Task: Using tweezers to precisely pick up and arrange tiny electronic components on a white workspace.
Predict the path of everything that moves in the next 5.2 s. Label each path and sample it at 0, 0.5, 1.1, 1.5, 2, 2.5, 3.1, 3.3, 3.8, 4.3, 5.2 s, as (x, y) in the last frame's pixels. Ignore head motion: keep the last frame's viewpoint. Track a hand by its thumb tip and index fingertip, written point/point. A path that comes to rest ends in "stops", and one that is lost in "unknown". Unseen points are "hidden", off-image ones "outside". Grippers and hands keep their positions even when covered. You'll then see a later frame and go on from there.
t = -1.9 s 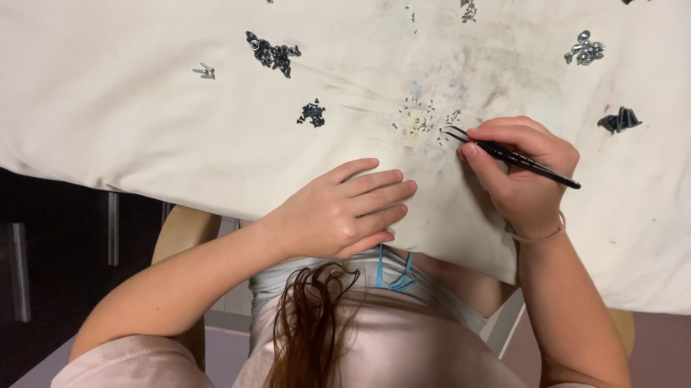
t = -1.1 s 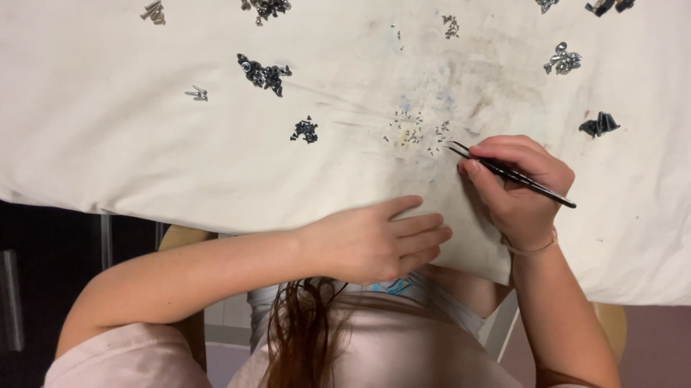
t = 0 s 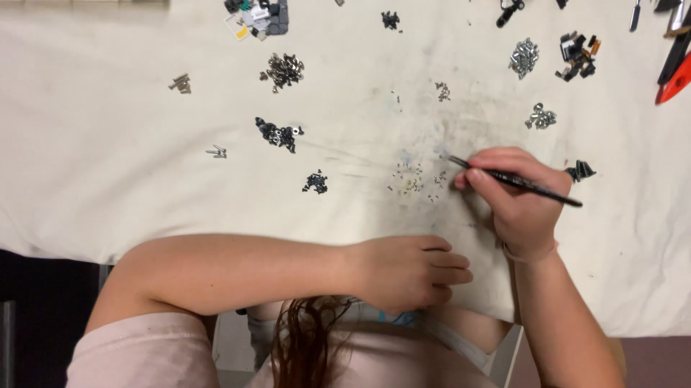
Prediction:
black curved tweezers: (514, 180) (461, 45) (447, 213) (467, 204) (504, 111) (492, 163) (457, 194) (452, 195) (490, 164) (508, 138) (461, 187)
left hand: (432, 303)/(438, 295) (423, 295)/(437, 294) (440, 289)/(435, 292) (436, 292)/(430, 292) (425, 303)/(439, 294) (430, 302)/(438, 293) (429, 299)/(432, 294) (428, 299)/(434, 295) (427, 303)/(440, 296) (429, 300)/(437, 293) (428, 297)/(437, 293)
right hand: (470, 168)/(474, 167) (418, 40)/(420, 32) (411, 201)/(416, 194) (423, 186)/(432, 184) (462, 99)/(466, 98) (447, 158)/(453, 149) (419, 175)/(424, 177) (417, 174)/(420, 177) (450, 143)/(454, 147) (467, 115)/(473, 113) (424, 182)/(432, 177)

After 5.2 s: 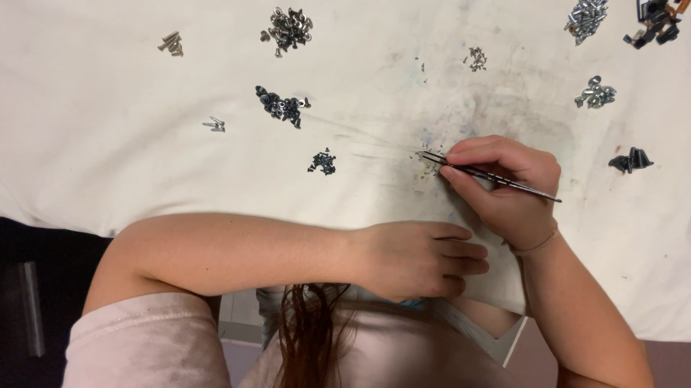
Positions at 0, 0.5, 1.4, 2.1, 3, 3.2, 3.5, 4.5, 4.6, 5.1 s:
black curved tweezers: (489, 177) (521, 155) (498, 181) (510, 173) (492, 183) (492, 183) (494, 183) stops
right hand: (446, 168)/(456, 164) (471, 139)/(483, 139) (453, 162)/(465, 160) (461, 149)/(479, 151) (448, 159)/(464, 159) (448, 159)/(463, 161) (448, 161)/(465, 161) (454, 157)/(472, 160) stops

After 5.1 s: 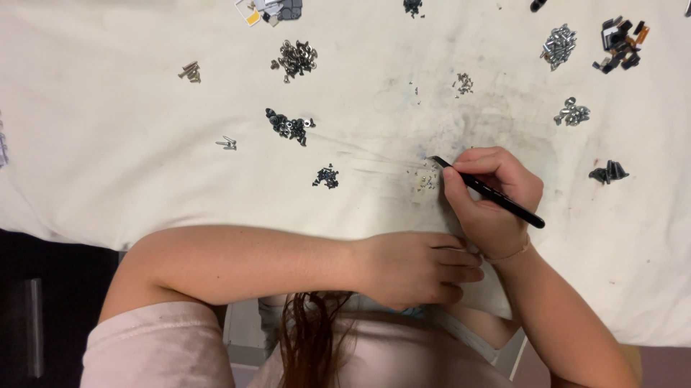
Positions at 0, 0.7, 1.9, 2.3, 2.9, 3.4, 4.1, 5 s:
black curved tweezers: (488, 192) (501, 185) (503, 184) (510, 181) (501, 181) (544, 114) (555, 118) (540, 127)
tiny silver screw: hidden hidden hidden hidden (435, 157) (469, 91) (482, 93) hidden
left hand: (447, 295)/(449, 292) (442, 298)/(453, 293) (434, 299)/(452, 293) (443, 291)/(452, 290) (445, 292)/(453, 291) (435, 298)/(453, 294) (438, 298)/(455, 293) (461, 290)/(457, 287)
right hand: (445, 167)/(460, 172) (459, 156)/(475, 164) (462, 169)/(474, 170) (460, 162)/(478, 166) (456, 165)/(475, 168) (499, 93)/(511, 102) (514, 95)/(528, 105) (499, 107)/(519, 110)

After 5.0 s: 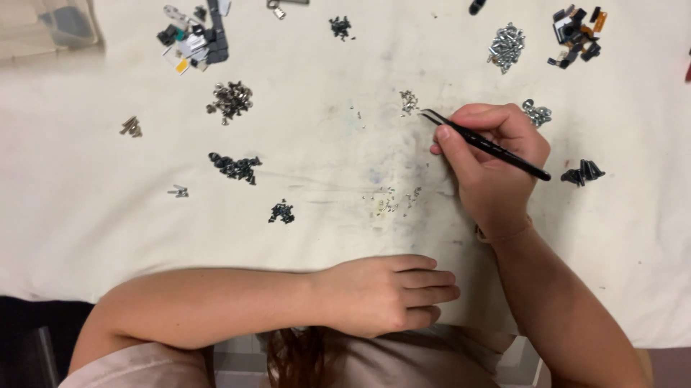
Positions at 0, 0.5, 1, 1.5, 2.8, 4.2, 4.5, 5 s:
black curved tweezers: (486, 144) (480, 144) (490, 147) (455, 194) (449, 193) (450, 205) (472, 183) (475, 142)
tiny silver screw: hidden hidden hidden hidden hidden (384, 188) (394, 175) (407, 113)
left hand: (428, 317)/(426, 312) (432, 307)/(439, 306) (429, 307)/(436, 309) (424, 313)/(425, 309) (401, 325)/(433, 317) (396, 332)/(429, 324) (398, 327)/(430, 321) (396, 324)/(430, 318)
right hand: (442, 126)/(461, 128) (442, 124)/(452, 125) (446, 125)/(463, 125) (411, 187)/(418, 185) (404, 196)/(415, 187) (408, 193)/(423, 196) (423, 170)/(444, 179) (428, 120)/(449, 128)

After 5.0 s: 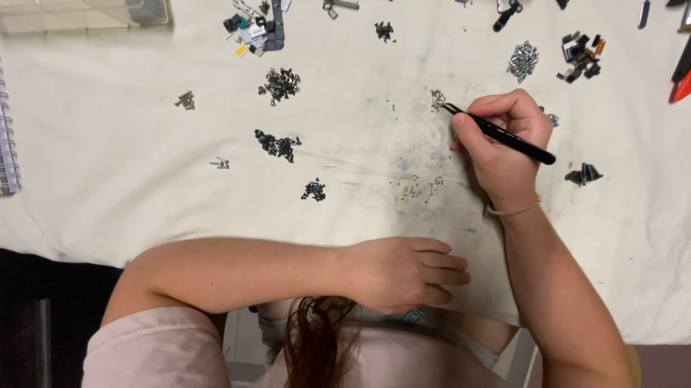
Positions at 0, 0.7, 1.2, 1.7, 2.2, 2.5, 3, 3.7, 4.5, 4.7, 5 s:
black curved tweezers: (500, 134) (484, 183) (500, 132) (457, 127) (481, 186) (482, 184) (490, 181) (480, 182) (504, 132) (499, 181) (482, 197)
tiny silver screw: hidden (415, 175) (437, 108) (395, 108) hidden hidden hidden hidden hidden hidden hidden
right hand: (458, 113)/(478, 120) (442, 184)/(456, 182) (457, 114)/(477, 123) (419, 116)/(434, 118) (437, 181)/(452, 177) (439, 184)/(454, 181) (448, 183)/(462, 178) (442, 184)/(454, 186) (464, 123)/(482, 121) (450, 178)/(470, 169) (438, 192)/(454, 185)

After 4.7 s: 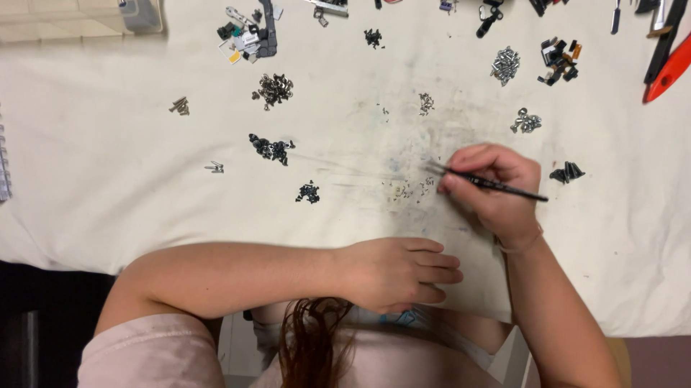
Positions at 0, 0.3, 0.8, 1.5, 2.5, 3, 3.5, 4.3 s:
black curved tweezers: (487, 182) (472, 198) (465, 198) (449, 135) (441, 205) (465, 189) (486, 139) (482, 205)
right hand: (440, 180)/(459, 171) (429, 194)/(444, 187) (428, 195)/(439, 190) (407, 122)/(422, 123) (405, 198)/(416, 194) (423, 181)/(440, 178) (451, 121)/(467, 129) (444, 192)/(461, 188)

